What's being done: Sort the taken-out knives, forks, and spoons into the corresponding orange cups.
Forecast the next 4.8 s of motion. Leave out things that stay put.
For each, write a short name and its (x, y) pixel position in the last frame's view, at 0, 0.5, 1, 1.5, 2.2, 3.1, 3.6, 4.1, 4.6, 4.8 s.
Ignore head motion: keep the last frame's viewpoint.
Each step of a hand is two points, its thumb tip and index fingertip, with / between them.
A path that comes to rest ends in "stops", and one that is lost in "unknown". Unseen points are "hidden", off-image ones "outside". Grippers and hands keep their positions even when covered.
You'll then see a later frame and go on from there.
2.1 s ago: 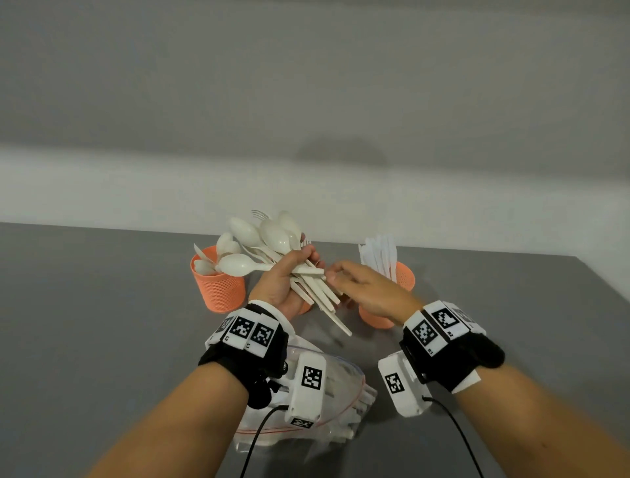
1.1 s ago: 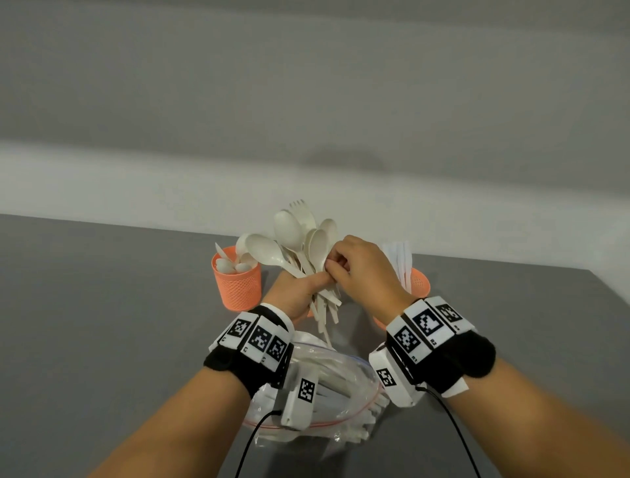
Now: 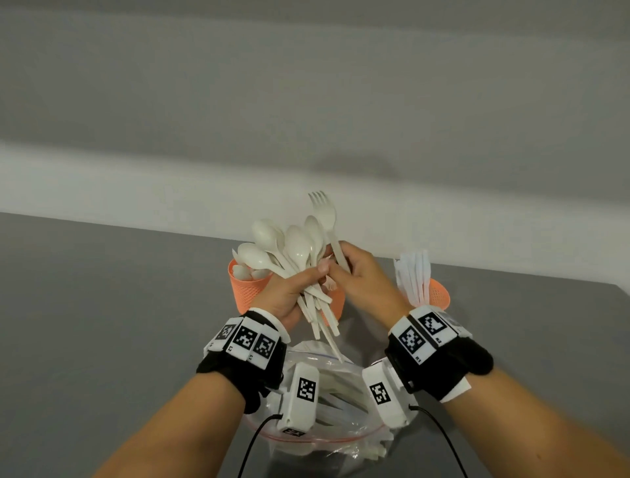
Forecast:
bunch of white plastic spoons: (297, 271) (295, 271) (283, 268) (296, 260) (285, 264) (247, 261) (232, 252) (265, 257) (278, 255) (267, 263)
few white plastic forks: (331, 232) (335, 232) (334, 250) (325, 255) (327, 251) (315, 268) (321, 264) (321, 264) hidden hidden
left hand: (329, 267)/(332, 260) (322, 271)/(335, 271) (306, 256)/(309, 248) (317, 246)/(319, 239) (300, 251)/(308, 249) (264, 255)/(255, 247) (251, 239)/(253, 238) (285, 255)/(291, 245) (297, 255)/(310, 248) (292, 261)/(301, 261)
right hand: (324, 259)/(321, 261) (324, 244)/(319, 260) (311, 262)/(313, 256) (296, 279)/(308, 259) (320, 254)/(310, 256) (303, 245)/(306, 225) (346, 273)/(337, 266) (336, 241)/(340, 222) (302, 231)/(294, 238) (314, 215)/(309, 227)

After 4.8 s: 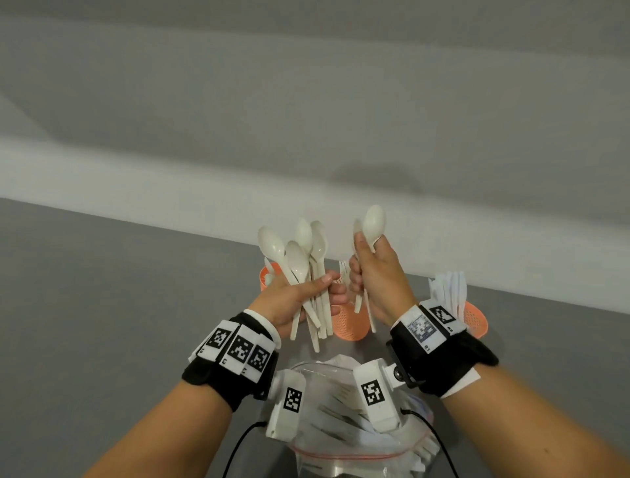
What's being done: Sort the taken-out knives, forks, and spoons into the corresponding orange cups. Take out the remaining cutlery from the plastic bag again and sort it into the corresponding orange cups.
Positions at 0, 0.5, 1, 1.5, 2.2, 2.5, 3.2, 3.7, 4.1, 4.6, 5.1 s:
clear zip bag of cutlery: (349, 422) (349, 422) (349, 422) (349, 422) (349, 422) (349, 422) (349, 422) (349, 422) (349, 422) (353, 425) (369, 394)
bunch of white plastic spoons: (305, 276) (287, 291) (261, 293) (276, 262) (308, 224) (293, 244) (281, 258) (283, 261) (283, 272) stops
left hand: (331, 276)/(339, 276) (306, 299)/(320, 293) (282, 294)/(293, 300) (297, 305)/(298, 299) (290, 290)/(274, 248) (292, 263)/(284, 239) (272, 229)/(286, 226) (276, 232)/(289, 230) (272, 258)/(275, 272) (328, 363)/(319, 383) (324, 365)/(353, 327)
right hand: (356, 231)/(349, 242) (293, 284)/(294, 289) (262, 266)/(261, 288) (252, 267)/(264, 262) (288, 227)/(300, 223) (280, 250)/(287, 245) (284, 228)/(284, 228) (291, 239)/(285, 227) (288, 257)/(284, 245) (327, 345)/(328, 356) (353, 437)/(370, 388)

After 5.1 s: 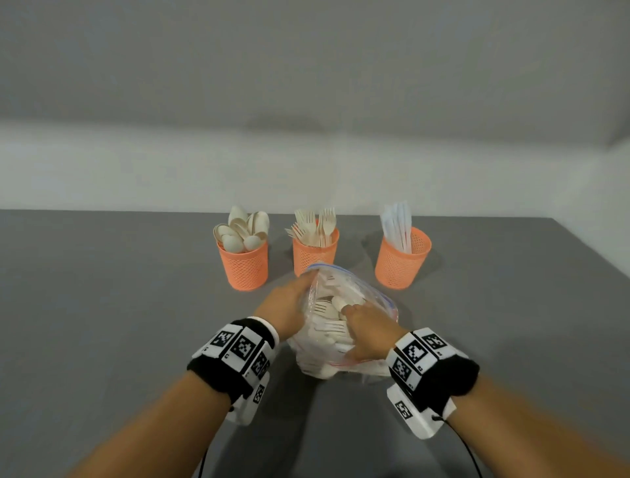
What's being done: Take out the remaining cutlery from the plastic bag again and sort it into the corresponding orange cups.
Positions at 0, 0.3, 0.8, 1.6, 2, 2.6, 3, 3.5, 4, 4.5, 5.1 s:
clear zip bag of cutlery: (340, 325) (333, 331) (331, 327) (305, 324) (307, 335) (333, 340) stops
bunch of mixed white plastic cutlery: (332, 317) (331, 321) (329, 321) (342, 299) (362, 263) (340, 276) (323, 262) (323, 258) (326, 262) (324, 259) (318, 255)
few white plastic knives: hidden hidden hidden hidden (354, 259) (334, 271) (322, 257) (323, 253) (342, 238) (340, 253) (353, 253)
left hand: (300, 306)/(319, 267) (296, 310)/(313, 283) (300, 324)/(300, 272) (277, 318)/(267, 277) (269, 306)/(268, 291) (364, 295)/(371, 303) (353, 243)/(354, 250) (325, 236)/(342, 244) (332, 246)/(350, 247) (336, 248)/(353, 241) (342, 255)/(347, 246)
right hand: (336, 359)/(343, 317) (340, 359)/(342, 312) (342, 348)/(337, 326) (327, 317)/(329, 288) (338, 261)/(343, 260) (320, 275)/(317, 278) (344, 265)/(349, 238) (326, 265)/(322, 259) (332, 254)/(335, 253) (342, 273)/(343, 267) (350, 262)/(347, 276)

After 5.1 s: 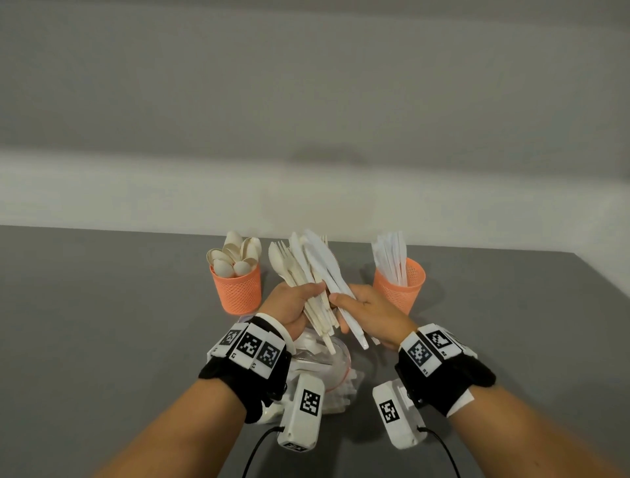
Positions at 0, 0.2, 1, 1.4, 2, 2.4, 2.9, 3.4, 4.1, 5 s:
bunch of mixed white plastic cutlery: (300, 284) (305, 279) (311, 270) (315, 271) (313, 285) (316, 285) (313, 285) (301, 291) (299, 289) (190, 246)
few white plastic knives: (335, 284) (353, 264) (389, 262) (392, 259) (392, 259) (392, 259) (392, 259) (392, 259) (392, 259) hidden
white plastic knife: hidden (301, 253) (309, 247) (324, 245) (415, 208) (398, 256) hidden hidden hidden hidden
few white plastic forks: hidden hidden hidden hidden hidden hidden hidden (329, 263) (326, 256) (309, 249)
left hand: (324, 285)/(331, 276) (326, 281)/(330, 268) (331, 277)/(334, 260) (337, 286)/(341, 268) (334, 286)/(339, 277) (336, 274)/(341, 266) (337, 305)/(351, 273) (324, 285)/(335, 273) (320, 273)/(333, 277) (210, 237)/(210, 228)
right hand: (329, 293)/(325, 307) (346, 273)/(341, 277) (370, 225)/(365, 221) (324, 255)/(328, 244) (419, 201)/(419, 192) (404, 259)/(410, 238) (325, 270)/(321, 263) (327, 251)/(323, 252) (312, 239)/(303, 241) (318, 245)/(317, 240)

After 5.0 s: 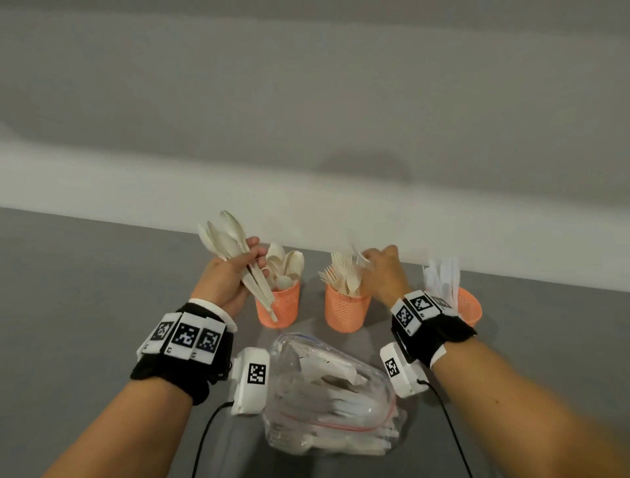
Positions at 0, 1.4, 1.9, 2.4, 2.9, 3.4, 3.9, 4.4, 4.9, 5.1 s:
clear zip bag of cutlery: (333, 396) (333, 396) (333, 396) (334, 393) (319, 413) (323, 397) (323, 383) (325, 388) (320, 398) (325, 380)
bunch of mixed white plastic cutlery: (238, 258) (269, 248) (270, 259) (271, 269) (271, 269) (271, 269) (271, 269) hidden hidden hidden
bunch of mixed white plastic cutlery: hidden hidden hidden hidden (312, 393) (321, 391) (324, 383) (315, 385) (336, 371) (363, 345)
left hand: (258, 249)/(258, 240) (281, 226)/(259, 190) (300, 252)/(290, 235) (301, 374)/(298, 365) (277, 376)/(295, 357) (294, 371)/(282, 378) (285, 341)/(293, 351) (302, 344)/(307, 345) (281, 363)/(280, 372) (278, 354)/(283, 362)

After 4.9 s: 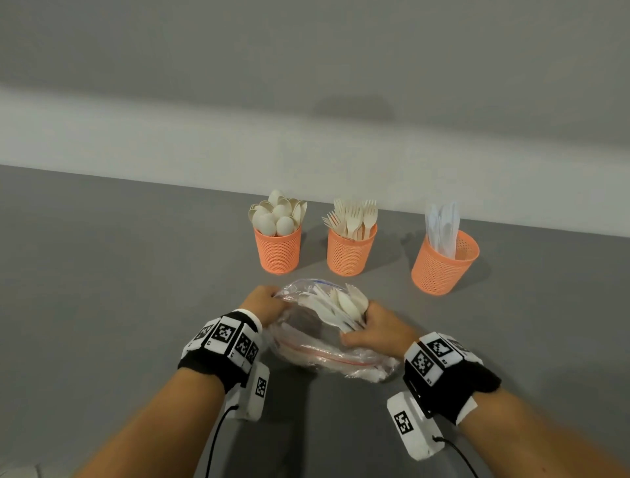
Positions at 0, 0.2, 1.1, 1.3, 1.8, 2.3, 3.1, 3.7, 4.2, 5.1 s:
clear zip bag of cutlery: (325, 335) (329, 320) (355, 332) stops
bunch of mixed white plastic cutlery: (342, 307) (368, 281) (394, 258) (375, 257) (368, 260) (356, 256) (372, 249) (371, 244) stops
few white plastic knives: hidden (374, 278) (409, 247) (387, 248) (380, 254) (387, 254) (433, 254) (454, 233) (464, 228) (464, 228)
left hand: (288, 304)/(288, 310) (285, 296)/(290, 303) (402, 290)/(377, 252) (394, 291)/(400, 275) (398, 280)/(397, 263) (385, 266)/(394, 257) (407, 264)/(403, 257) (402, 250)/(400, 238) (392, 250)/(400, 235) (402, 262)/(397, 234)
right hand: (340, 341)/(337, 319) (348, 305)/(346, 283) (369, 254)/(363, 251) (354, 259)/(346, 259) (371, 257)/(379, 258) (381, 248)/(380, 260) (430, 231)/(418, 241) (459, 217)/(459, 209) (388, 235)/(384, 234) (388, 240)/(391, 251)

